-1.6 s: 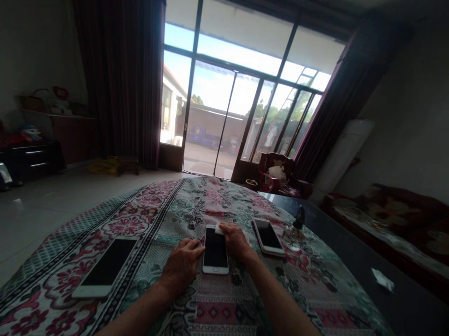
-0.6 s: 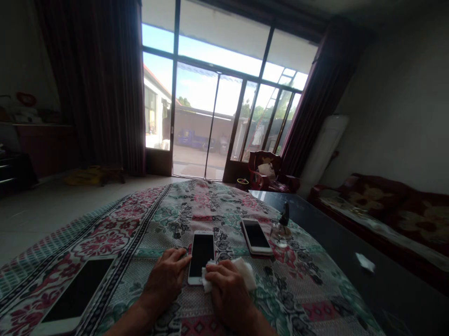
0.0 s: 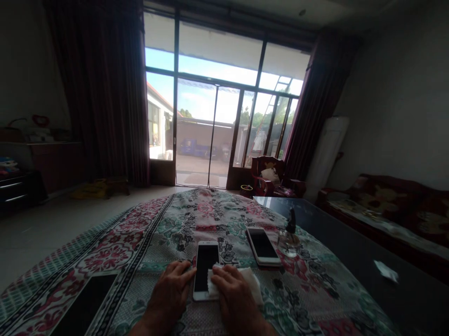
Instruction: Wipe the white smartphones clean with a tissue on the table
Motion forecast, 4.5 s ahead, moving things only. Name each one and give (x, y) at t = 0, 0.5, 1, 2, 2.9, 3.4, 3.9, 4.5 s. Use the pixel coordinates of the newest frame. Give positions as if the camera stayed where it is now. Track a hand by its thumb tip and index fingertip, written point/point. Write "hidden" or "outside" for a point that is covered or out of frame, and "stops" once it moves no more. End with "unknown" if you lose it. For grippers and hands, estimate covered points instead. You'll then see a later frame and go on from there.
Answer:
white tissue: (243, 281) (239, 284) (233, 288) (240, 283) (232, 263) (224, 252) (233, 289) (238, 300)
right hand: (221, 292)/(207, 281) (218, 301)/(203, 291) (209, 310)/(194, 296) (218, 300)/(204, 283) (213, 272)/(202, 266) (204, 258)/(195, 251) (211, 309)/(193, 293) (197, 317)/(192, 298)

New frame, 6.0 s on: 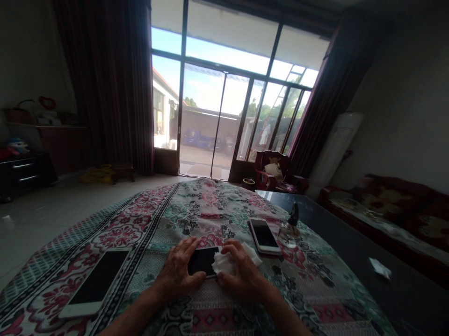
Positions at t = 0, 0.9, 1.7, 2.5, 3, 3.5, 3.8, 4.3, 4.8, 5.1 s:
white smartphone: (204, 261) (201, 257) (196, 256) (204, 255) (208, 252) (203, 252) (208, 251) (199, 252) (207, 251) (201, 249)
white tissue: (229, 261) (239, 249) (231, 253) (222, 255) (249, 256) (237, 250) (250, 253) (231, 246) (249, 254) (236, 254)
left hand: (197, 270)/(200, 240) (192, 268)/(195, 238) (192, 268)/(194, 238) (188, 267)/(185, 240) (193, 263)/(190, 248) stops
right hand: (226, 275)/(220, 256) (214, 252)/(207, 251) (205, 261)/(197, 260) (225, 260)/(218, 251) (225, 250)/(219, 245) (212, 248)/(206, 247) (225, 244)/(220, 243) (204, 242)/(201, 246) (221, 245)/(217, 244) (208, 252)/(204, 253)

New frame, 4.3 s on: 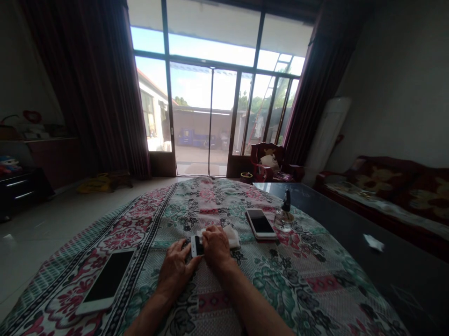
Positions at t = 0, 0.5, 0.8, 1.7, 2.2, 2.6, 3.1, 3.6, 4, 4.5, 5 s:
white smartphone: (201, 245) (208, 243) (203, 242) (209, 243) (209, 237) (208, 242) (209, 242) stops
white tissue: (229, 236) (246, 241) (234, 242) (249, 248) (227, 242) (247, 242) (246, 239) (251, 244) (254, 246) (245, 238) (252, 245)
right hand: (204, 235)/(202, 239) (220, 236)/(216, 236) (208, 243)/(204, 245) (222, 242)/(219, 244) (201, 246)/(197, 247) (221, 240)/(217, 235) (221, 236)/(217, 230) (230, 245)/(224, 238) (232, 247)/(225, 240) (227, 238)/(221, 234) (233, 247)/(224, 242)

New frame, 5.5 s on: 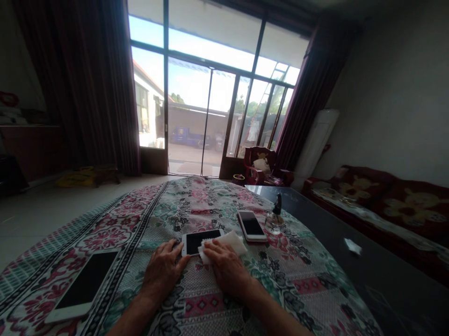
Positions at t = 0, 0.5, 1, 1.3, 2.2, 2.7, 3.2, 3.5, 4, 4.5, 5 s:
white smartphone: (201, 241) (199, 243) (200, 243) (195, 244) (191, 243) (197, 237) (200, 242) stops
white tissue: (229, 245) (232, 238) (239, 242) (226, 242) (220, 234) (219, 241) (210, 238) (220, 232) (215, 234) (193, 246) (214, 241)
right hand: (213, 260)/(202, 251) (213, 245)/(205, 236) (222, 247)/(212, 237) (205, 253)/(196, 242) (198, 240)/(192, 233) (198, 254)/(188, 248) (216, 238)/(210, 238) (227, 234)/(223, 231) (219, 234)/(216, 237) (196, 254)/(193, 255) (216, 245)/(211, 247)

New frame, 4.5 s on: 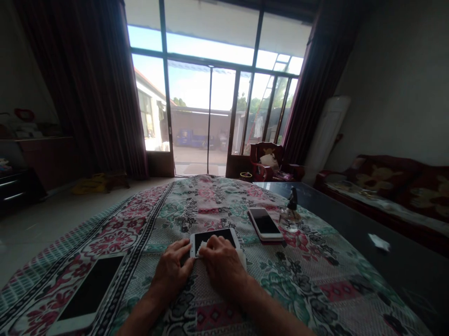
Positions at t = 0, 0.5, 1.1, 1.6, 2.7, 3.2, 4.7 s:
white tissue: (202, 248) (224, 242) (220, 249) (203, 245) (228, 234) hidden (227, 229)
left hand: (190, 256)/(194, 244) (191, 256)/(194, 244) (192, 256)/(193, 245) (191, 255)/(194, 244) (193, 255)/(193, 244) (193, 254)/(193, 244) (197, 252)/(195, 229)
right hand: (205, 257)/(202, 258) (227, 246)/(222, 249) (224, 249)/(221, 252) (203, 259)/(198, 257) (235, 236)/(230, 239) (230, 225)/(226, 229) (233, 234)/(228, 239)

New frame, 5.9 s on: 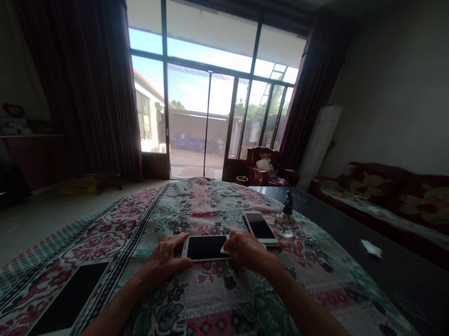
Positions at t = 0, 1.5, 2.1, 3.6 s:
white tissue: (224, 247) (211, 247) (203, 233) (199, 247)
right hand: (231, 248)/(224, 253) (217, 253)/(210, 257) (206, 239)/(202, 243) (206, 254)/(198, 253)

